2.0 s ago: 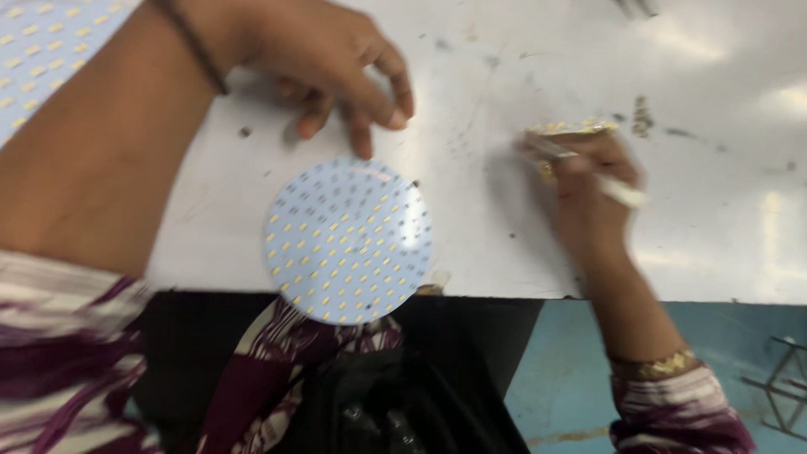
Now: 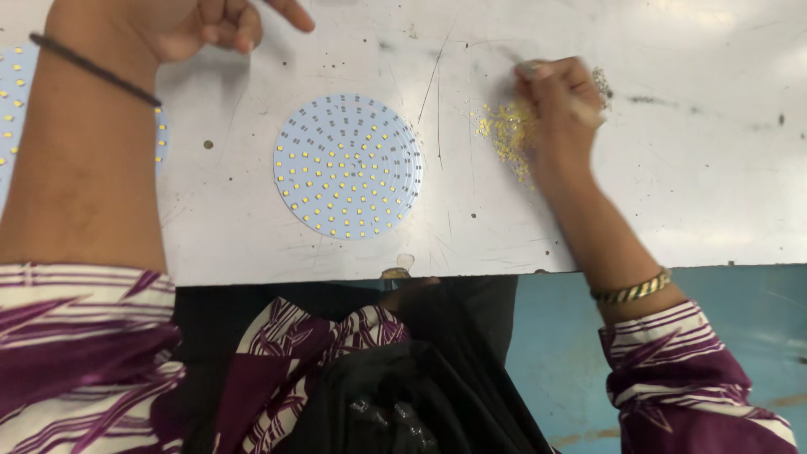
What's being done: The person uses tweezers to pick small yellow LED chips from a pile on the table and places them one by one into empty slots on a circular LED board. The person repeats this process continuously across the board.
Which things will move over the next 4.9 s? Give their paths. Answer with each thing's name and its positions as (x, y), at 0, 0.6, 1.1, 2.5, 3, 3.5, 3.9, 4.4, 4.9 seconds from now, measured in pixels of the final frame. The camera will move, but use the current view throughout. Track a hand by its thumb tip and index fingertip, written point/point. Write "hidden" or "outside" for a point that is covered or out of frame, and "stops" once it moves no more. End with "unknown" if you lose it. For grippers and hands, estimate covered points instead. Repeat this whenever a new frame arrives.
metal tweezers: (567, 98) (612, 68) (560, 145) (573, 115) (566, 156) (560, 178) (542, 267) (623, 67) (595, 193)
pile of yellow LED chips: (509, 132) (544, 119) (510, 143) stops
left hand: outside/(278, 6) outside/(379, 23) outside/(353, 36) unknown
right hand: (545, 71)/(537, 79) (625, 47)/(602, 54) (560, 121)/(542, 127) (586, 134)/(567, 136) (562, 146)/(555, 162) (556, 160)/(550, 169) (542, 271)/(527, 266) (617, 51)/(607, 63) (598, 184)/(581, 188)

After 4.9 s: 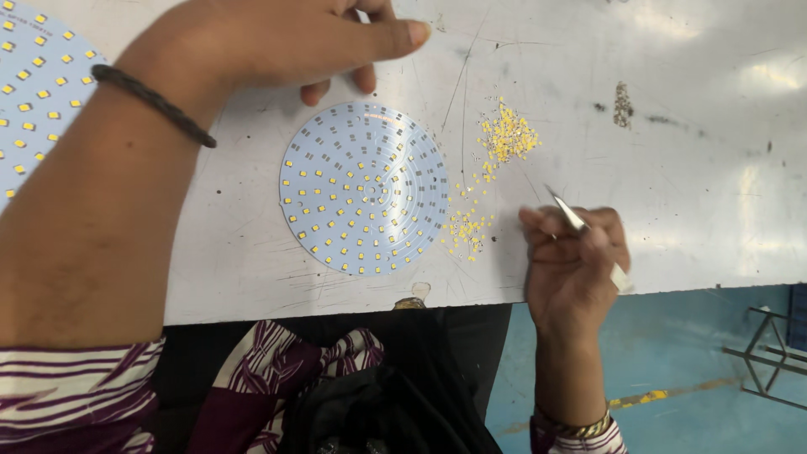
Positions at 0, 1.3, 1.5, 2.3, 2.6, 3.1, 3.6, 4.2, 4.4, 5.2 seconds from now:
metal tweezers: (588, 236) (494, 281) (488, 282) (466, 309) (498, 293) (486, 283) (507, 282) (508, 283) (507, 280) (495, 265)
left hand: (418, 43)/(381, 53) (414, 122)/(384, 128) (411, 120)/(382, 129) (407, 119)/(379, 127) (411, 122)/(380, 130) (409, 123)/(380, 128) (410, 130)/(380, 131) (410, 133)/(380, 130) (410, 133)/(380, 131) (406, 138)/(377, 134)
right hand: (594, 229)/(572, 224) (465, 270)/(476, 262) (462, 271)/(474, 263) (440, 295)/(456, 287) (469, 277)/(484, 274) (457, 278)/(469, 268) (475, 273)/(485, 265) (477, 273)/(487, 264) (478, 270)/(490, 263) (462, 259)/(470, 249)

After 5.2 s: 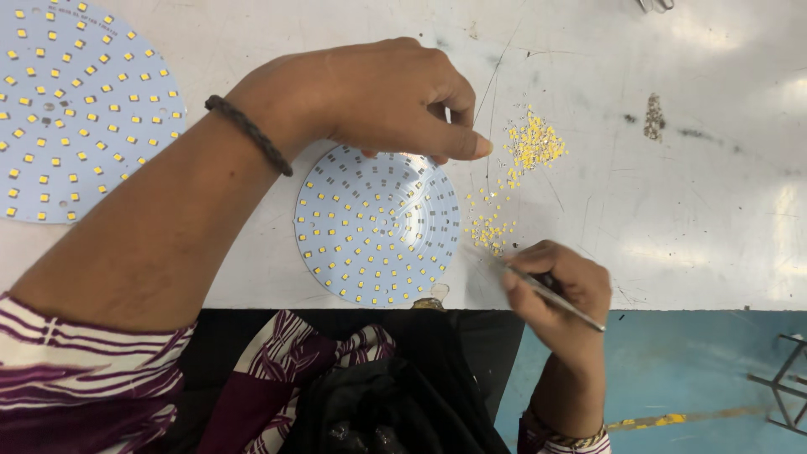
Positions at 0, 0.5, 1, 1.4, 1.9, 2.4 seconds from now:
metal tweezers: (536, 286) (530, 279) (531, 278) (537, 277) (509, 276) (525, 294)
right hand: (503, 276)/(511, 266) (501, 271)/(515, 257) (505, 267)/(515, 258) (507, 266)/(517, 257) (477, 275)/(488, 262) (492, 285)/(504, 279)

